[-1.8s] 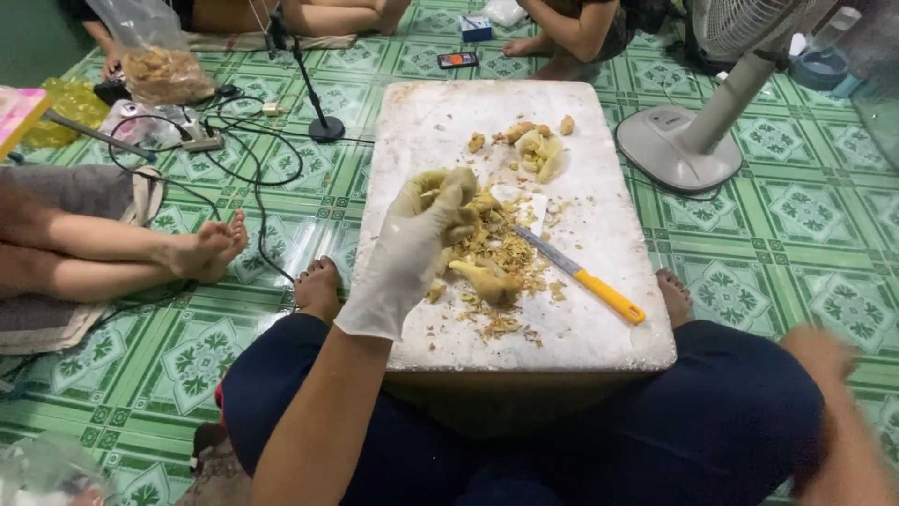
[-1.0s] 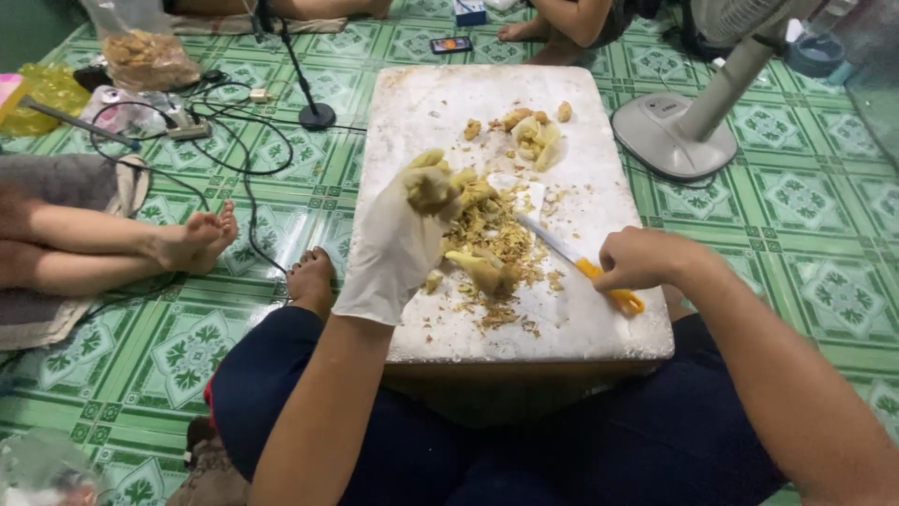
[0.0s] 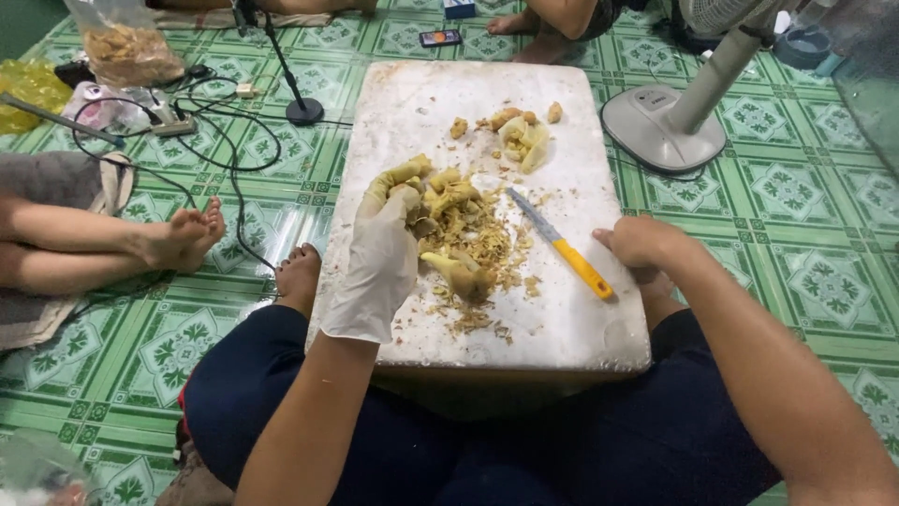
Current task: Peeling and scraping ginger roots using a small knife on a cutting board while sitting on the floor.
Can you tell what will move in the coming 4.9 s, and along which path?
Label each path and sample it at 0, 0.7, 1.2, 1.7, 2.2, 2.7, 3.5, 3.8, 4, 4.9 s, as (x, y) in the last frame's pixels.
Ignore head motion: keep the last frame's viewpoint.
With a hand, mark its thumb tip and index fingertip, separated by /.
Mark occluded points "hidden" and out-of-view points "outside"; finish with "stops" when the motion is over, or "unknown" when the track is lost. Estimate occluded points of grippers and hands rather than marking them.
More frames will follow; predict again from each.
yellow-handled knife: (558, 243) (560, 244) (587, 208) (530, 207) (509, 235) (523, 215) (508, 226) (500, 235) (531, 194) (518, 204)
piece of ginger root: (407, 201) (424, 201) (442, 202) (459, 204) (470, 211) (464, 208) (459, 209) stops
left hand: (417, 192)/(419, 165) (432, 176)/(420, 176) (427, 184)/(439, 168) (436, 190)/(453, 173) (460, 189)/(462, 207) (447, 184)/(460, 201) (442, 183)/(458, 204) (432, 174)/(456, 207) (422, 171)/(447, 214) (439, 181)/(454, 188)
right hand: (595, 233)/(627, 251) (578, 274)/(589, 254) (615, 236)/(616, 226) (542, 233)/(552, 213) (519, 252)/(537, 248) (523, 238)/(540, 241) (518, 242)/(535, 236) (512, 246)/(528, 240) (529, 223)/(546, 221) (523, 228)/(539, 224)

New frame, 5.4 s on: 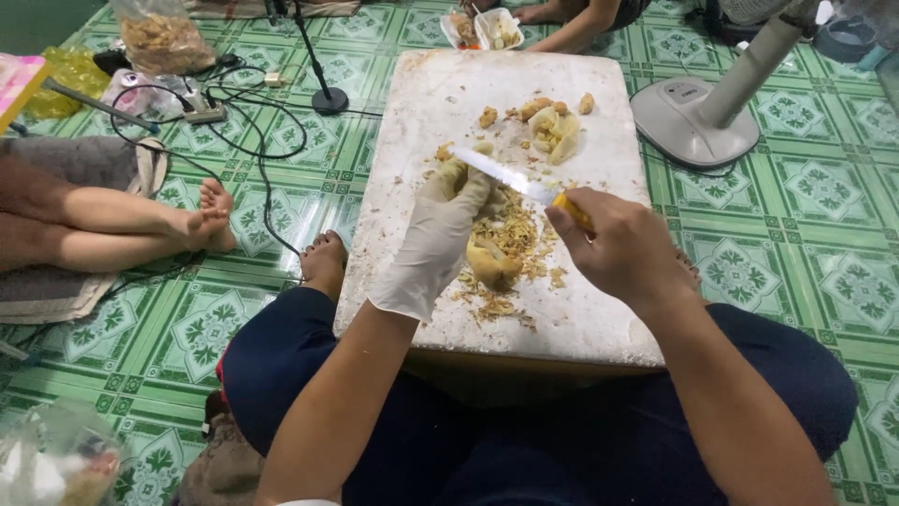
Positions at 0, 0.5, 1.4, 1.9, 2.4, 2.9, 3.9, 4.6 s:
yellow-handled knife: (539, 194) (545, 187) (548, 187) (564, 185) (529, 217) (536, 212) (540, 226) (539, 227)
left hand: (483, 165)/(486, 166) (513, 205)/(491, 168) (488, 193)/(483, 151) (485, 170)/(493, 162) (426, 134)/(478, 177) (498, 188)/(505, 185) (511, 223)/(503, 210) (525, 228)/(510, 229)
right hand: (546, 208)/(563, 207) (547, 209)/(560, 208) (553, 199)/(572, 206) (565, 200)/(581, 214) (536, 228)/(561, 235) (540, 225)/(563, 237) (537, 239)/(571, 248) (537, 238)/(571, 246)

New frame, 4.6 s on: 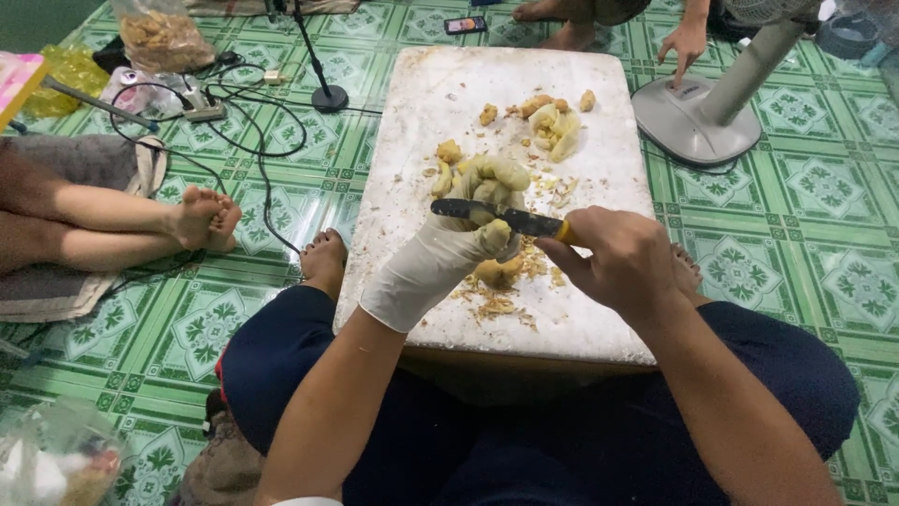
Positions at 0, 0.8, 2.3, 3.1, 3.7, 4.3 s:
left hand: (526, 227)/(511, 228) (524, 224)/(520, 194) (539, 227)/(526, 189) (540, 222)/(526, 194) (522, 226)/(518, 186) (529, 239)/(517, 200)

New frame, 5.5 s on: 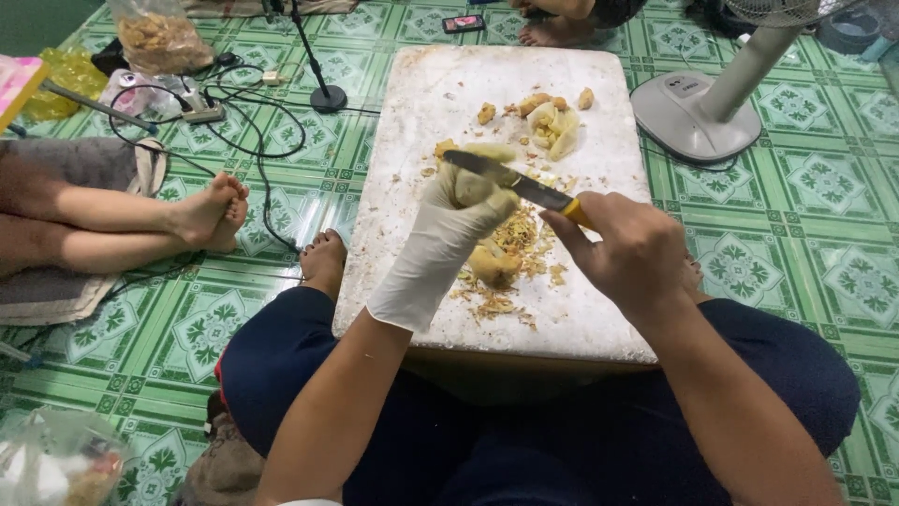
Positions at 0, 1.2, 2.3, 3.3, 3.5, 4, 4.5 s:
yellow-handled knife: (548, 197) (551, 194) (549, 196) (544, 212) (540, 220) (541, 216) (541, 223)
piece of ginger root: (473, 187) (463, 175) (472, 178) (486, 205) (497, 194) (489, 210) (499, 204)
left hand: (522, 192)/(502, 171) (519, 184)/(476, 139) (506, 190)/(489, 166) (528, 216)/(531, 168) (527, 220)/(525, 155) (525, 220)/(528, 178) (519, 243)/(511, 188)
right hand: (544, 213)/(578, 220) (550, 207)/(578, 204) (544, 214)/(569, 211) (547, 228)/(567, 222) (549, 233)/(564, 231) (546, 231)/(566, 233) (547, 237)/(570, 245)

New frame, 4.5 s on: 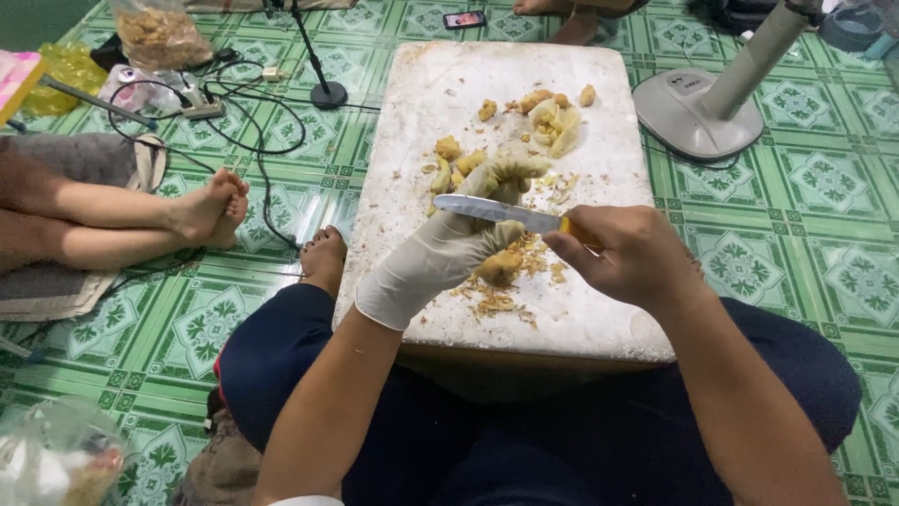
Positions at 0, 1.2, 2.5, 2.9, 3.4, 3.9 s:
yellow-handled knife: (541, 221) (537, 222) (549, 190) (567, 177) (538, 221) (543, 200)
piece of ginger root: (499, 201) (500, 199) (466, 177) (466, 177) (490, 196) (485, 197)
left hand: (519, 240)/(511, 185) (538, 231)/(534, 171) (522, 179)/(494, 144) (499, 178)/(483, 141) (514, 198)/(507, 175) (508, 223)/(510, 186)
right hand: (547, 235)/(570, 242) (544, 236)/(569, 242) (551, 207)/(581, 207) (557, 196)/(588, 192) (541, 235)/(561, 226) (549, 215)/(573, 224)

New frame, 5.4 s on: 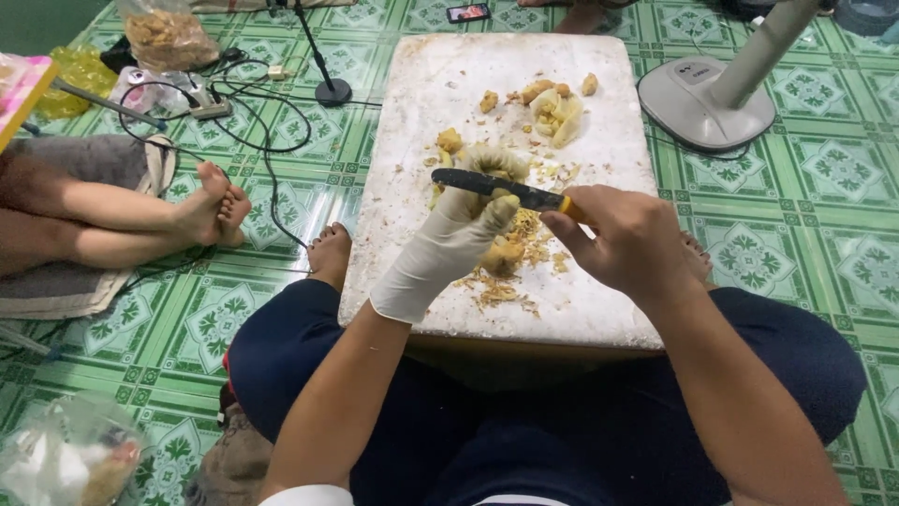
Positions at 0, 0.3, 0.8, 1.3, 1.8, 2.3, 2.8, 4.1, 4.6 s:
yellow-handled knife: (542, 200) (542, 205) (541, 209) (537, 214) (544, 231) (532, 231) (528, 208) (537, 168) (534, 189)
piece of ginger root: (487, 193) (485, 202) (487, 209) (492, 215) (496, 240) (493, 243) (493, 207) (471, 168) (483, 161)
left hand: (518, 201)/(516, 193) (523, 212)/(521, 183) (519, 216)/(516, 181) (518, 225)/(514, 189) (510, 251)/(515, 223) (515, 258)/(517, 227) (523, 230)/(521, 207) (499, 176)/(470, 138) (525, 176)/(505, 138)
right hand: (541, 217)/(568, 219) (543, 219)/(570, 226) (543, 225)/(568, 227) (542, 231)/(567, 234) (549, 243)/(579, 233) (536, 249)/(560, 239) (524, 226)/(543, 229) (547, 186)/(562, 169) (542, 201)/(562, 189)

